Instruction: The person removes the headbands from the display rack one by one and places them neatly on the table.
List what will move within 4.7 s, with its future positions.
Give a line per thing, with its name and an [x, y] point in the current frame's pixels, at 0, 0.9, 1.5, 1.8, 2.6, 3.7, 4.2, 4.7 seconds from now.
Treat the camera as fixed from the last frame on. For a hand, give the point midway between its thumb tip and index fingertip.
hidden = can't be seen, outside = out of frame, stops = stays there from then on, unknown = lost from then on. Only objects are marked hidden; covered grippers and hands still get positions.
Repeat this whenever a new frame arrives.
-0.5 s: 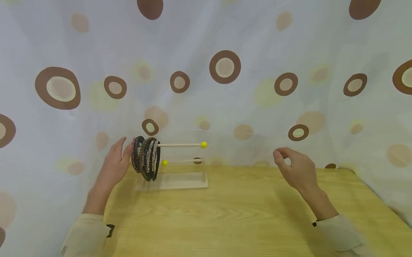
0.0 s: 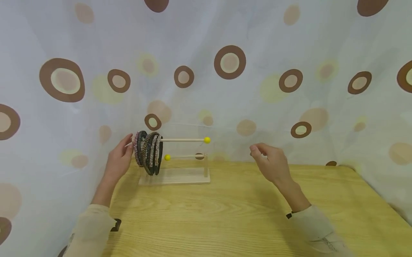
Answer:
wooden display rack with yellow ball tips: [175, 165] [185, 166] [198, 169] [204, 171] [209, 172] stops
black toothed headband with pale rhinestones: [158, 154] [170, 156] [187, 160] [194, 161] [199, 160] [212, 138] [218, 130] [232, 122]
black toothed headband with silver rhinestones: [154, 153] [166, 156] [183, 159] [190, 161] [194, 162] stops
dark toothed headband with bronze rhinestones: [150, 153] [162, 156] [179, 159] [185, 161] [190, 161] stops
left hand: [140, 138] [153, 142] [169, 146] [174, 147] [179, 147] stops
right hand: [254, 148] [213, 154] [203, 162] [202, 159] [204, 160] [224, 144] [233, 138] [249, 131]

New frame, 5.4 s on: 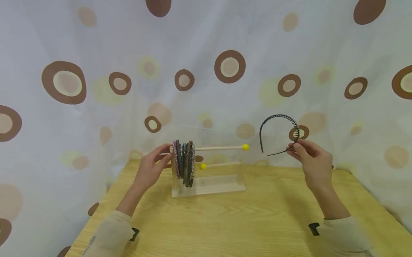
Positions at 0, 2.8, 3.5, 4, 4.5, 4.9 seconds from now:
black toothed headband with pale rhinestones: [279, 134] [330, 179] stops
right hand: [294, 142] [345, 166] [287, 154] [241, 157] [215, 155] [200, 159]

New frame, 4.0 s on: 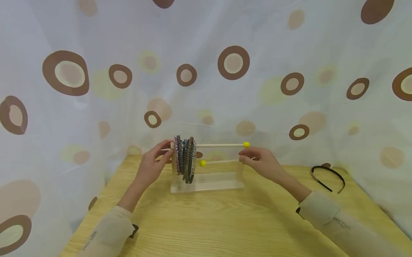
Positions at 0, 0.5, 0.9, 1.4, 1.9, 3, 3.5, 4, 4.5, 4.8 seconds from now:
black toothed headband with silver rhinestones: [194, 160] [194, 160] [194, 160] [195, 160] [198, 160] [207, 136] [216, 128] [239, 121] [274, 127] [291, 135]
right hand: [243, 155] [216, 152] [201, 157] [199, 161] [201, 160] [215, 147] [222, 141] [246, 137] [283, 141] [302, 146]

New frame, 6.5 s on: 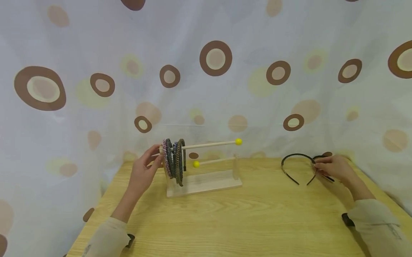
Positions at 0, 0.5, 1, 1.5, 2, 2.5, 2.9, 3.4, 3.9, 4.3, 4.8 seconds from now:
dark toothed headband with bronze rhinestones: [180, 162] [180, 162] [180, 162] [180, 162] [180, 162] [180, 162] [180, 162] [180, 162] [181, 161] [183, 157] [197, 148]
right hand: [316, 161] [316, 163] [312, 162] [304, 151] [273, 146] [228, 154] [197, 159] [183, 159] [185, 158] [188, 153] [203, 145]

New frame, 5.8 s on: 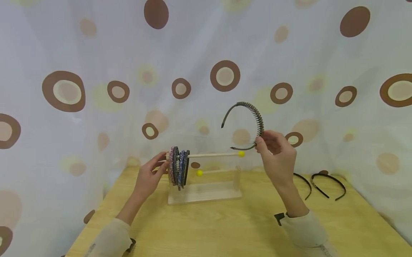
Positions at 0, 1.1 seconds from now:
dark toothed headband with bronze rhinestones: [243, 126] [279, 156]
right hand: [262, 136] [304, 158]

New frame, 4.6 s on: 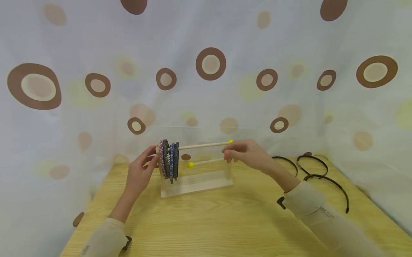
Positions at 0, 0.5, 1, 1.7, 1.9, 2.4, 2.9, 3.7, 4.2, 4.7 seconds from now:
black toothed headband with dark blue rhinestones: [176, 160] [176, 160] [176, 160] [180, 158] [183, 154] [187, 141] [194, 132] [226, 134] [251, 147] [265, 171]
right hand: [228, 151] [197, 153] [182, 158] [183, 156] [186, 153] [193, 144] [202, 139] [240, 142] [270, 152] [285, 168]

